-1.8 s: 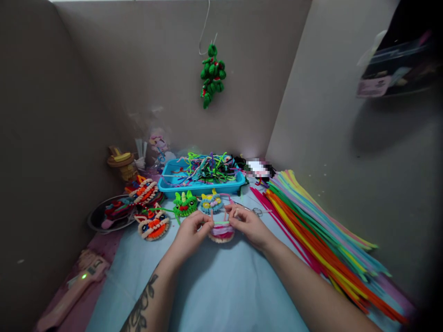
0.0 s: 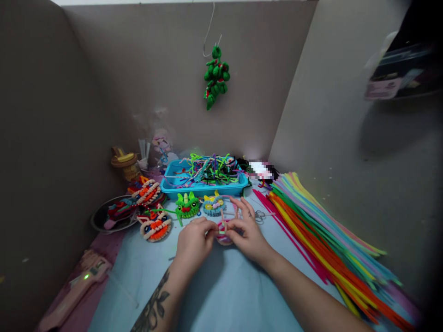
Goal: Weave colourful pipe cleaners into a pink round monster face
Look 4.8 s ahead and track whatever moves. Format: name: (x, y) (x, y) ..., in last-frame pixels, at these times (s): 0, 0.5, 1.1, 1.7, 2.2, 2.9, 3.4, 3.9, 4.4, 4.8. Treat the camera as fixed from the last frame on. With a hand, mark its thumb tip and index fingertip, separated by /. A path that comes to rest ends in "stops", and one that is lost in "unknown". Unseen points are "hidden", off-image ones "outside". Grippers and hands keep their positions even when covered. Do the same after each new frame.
light green pipe cleaner: (221, 232) (219, 232) (211, 209) (220, 201) (233, 210) (241, 235) (203, 263) (246, 267) (236, 277) (199, 285)
left hand: (212, 230)/(218, 233) (215, 227)/(221, 226) (221, 228)/(227, 224) (222, 230)/(224, 226) (219, 224)/(221, 226) (212, 219)/(213, 223) (213, 220)/(213, 225) (221, 225)/(223, 229) (234, 233)/(222, 229) (220, 228)/(223, 224)
right hand: (228, 230)/(226, 234) (229, 235)/(225, 240) (229, 224)/(228, 226) (230, 227)/(224, 229) (244, 208)/(245, 204) (241, 238)/(238, 239) (222, 257)/(207, 262) (229, 230)/(222, 230) (232, 227)/(225, 229) (230, 229)/(227, 233)

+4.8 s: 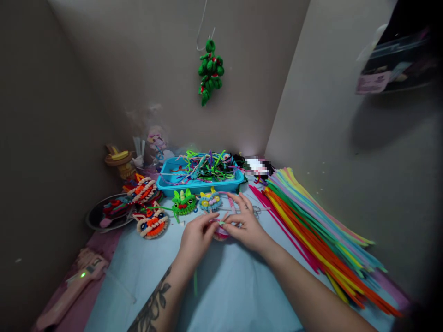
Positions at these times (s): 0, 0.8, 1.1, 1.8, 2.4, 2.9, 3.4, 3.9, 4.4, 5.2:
light green pipe cleaner: (195, 279) (204, 287) (204, 287) (205, 269) (199, 263) (197, 265) (196, 265) (202, 271) (200, 278) (214, 219)
left hand: (216, 224)/(219, 220) (223, 227)/(226, 227) (224, 226)/(226, 228) (211, 215)/(214, 220) (211, 214)/(209, 220) (210, 213)/(207, 220) (209, 214)/(207, 220) (212, 217)/(213, 224) (216, 223)/(220, 220) (211, 219)/(212, 222)
right hand: (226, 225)/(223, 228) (230, 219)/(226, 222) (230, 216)/(227, 220) (230, 209)/(227, 208) (235, 206)/(234, 211) (234, 209)/(235, 216) (239, 204)/(237, 205) (230, 212)/(231, 219) (222, 221)/(219, 219) (227, 215)/(228, 221)

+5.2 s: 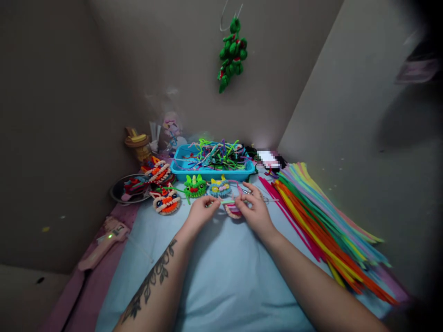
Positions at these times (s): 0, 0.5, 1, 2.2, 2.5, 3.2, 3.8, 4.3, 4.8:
pink pipe cleaner monster face: (233, 209) (232, 208) (237, 213) (231, 212) (232, 214) (232, 201) (230, 198) (230, 206) (232, 207)
light green pipe cleaner: (223, 202) (226, 203) (232, 206) (219, 205) (218, 207) (218, 197) (227, 185) (225, 189) (222, 191)
left hand: (220, 202)/(221, 204) (223, 202)/(225, 201) (228, 207)/(229, 211) (227, 205)/(226, 209) (227, 205)/(223, 210) (228, 205)/(230, 203) stops
right hand: (236, 199)/(236, 205) (237, 199)/(238, 205) (240, 198)/(242, 206) (231, 207)/(231, 208) (234, 206)/(233, 209) (239, 200)/(237, 202) (229, 211)/(227, 214) (233, 203)/(232, 206) (235, 203)/(233, 203)

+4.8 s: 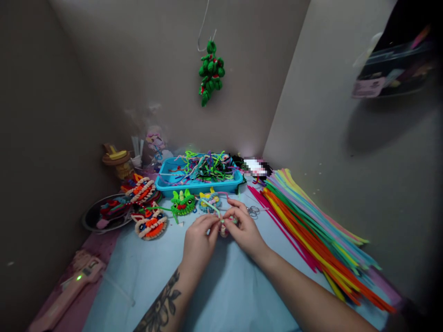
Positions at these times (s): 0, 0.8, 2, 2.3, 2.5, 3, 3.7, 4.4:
pink pipe cleaner monster face: (224, 225) (227, 225) (220, 211) (219, 211) (228, 228) (229, 231) (227, 228) (225, 224)
light green pipe cleaner: (212, 207) (218, 214) (236, 202) (238, 207) (241, 224) (239, 203) (234, 202) (220, 222)
left hand: (218, 224)/(223, 222) (224, 227)/(230, 229) (219, 219)/(218, 222) (215, 222)/(214, 225) (214, 218)/(213, 223) (223, 221)/(225, 227) (219, 219)/(222, 224) (226, 227)/(229, 229)
right hand: (226, 220)/(224, 220) (230, 215)/(227, 219) (227, 215)/(227, 218) (226, 221)/(223, 223) (230, 226)/(226, 228) (231, 215)/(229, 217) (231, 218)/(227, 211) (228, 219)/(223, 222)

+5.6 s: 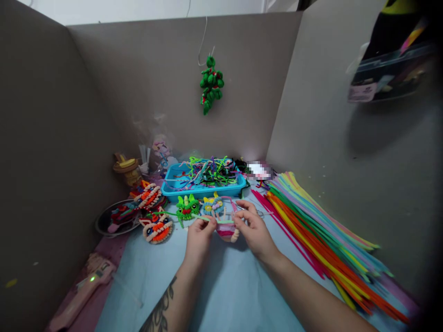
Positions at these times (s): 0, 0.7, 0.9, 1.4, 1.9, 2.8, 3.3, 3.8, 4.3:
pink pipe cleaner monster face: (227, 229) (227, 232) (226, 234) (216, 218) (217, 218) (221, 225) (223, 231) stops
left hand: (216, 218)/(214, 222) (220, 220)/(219, 226) (220, 221)/(217, 229) (204, 217)/(207, 213) (208, 213)/(206, 219) (211, 216)/(211, 221) (215, 219)/(212, 225) (218, 222)/(216, 227) (218, 222)/(217, 226)
right hand: (233, 216)/(233, 225) (230, 218)/(231, 226) (230, 219)/(230, 223) (233, 218)/(229, 209) (240, 214)/(239, 207) (233, 221)/(230, 213) (230, 232)/(231, 231) (233, 228)/(232, 225) (230, 230)/(228, 227)

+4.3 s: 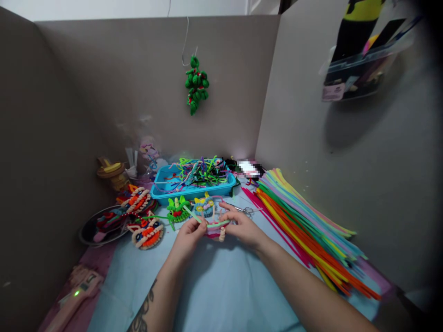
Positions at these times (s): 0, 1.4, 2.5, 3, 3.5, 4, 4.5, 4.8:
pink pipe cleaner monster face: (216, 229) (211, 219) (213, 222) (214, 225) stops
light green pipe cleaner: (197, 218) (192, 217) (199, 221) (205, 223) (206, 223) (207, 224) (212, 216) (214, 215)
left hand: (208, 222)/(208, 227) (202, 216)/(204, 216) (210, 222)/(211, 225) (214, 227)/(215, 230) (213, 227)/(216, 228) (213, 230)/(215, 233) (216, 229)/(219, 225) (214, 229)/(219, 223)
right hand: (221, 230)/(219, 227) (223, 224)/(215, 217) (217, 226)/(212, 219) (217, 223)/(214, 223) (219, 224)/(216, 225) (222, 229)/(218, 235) (220, 222)/(218, 224) (222, 221)/(218, 222)

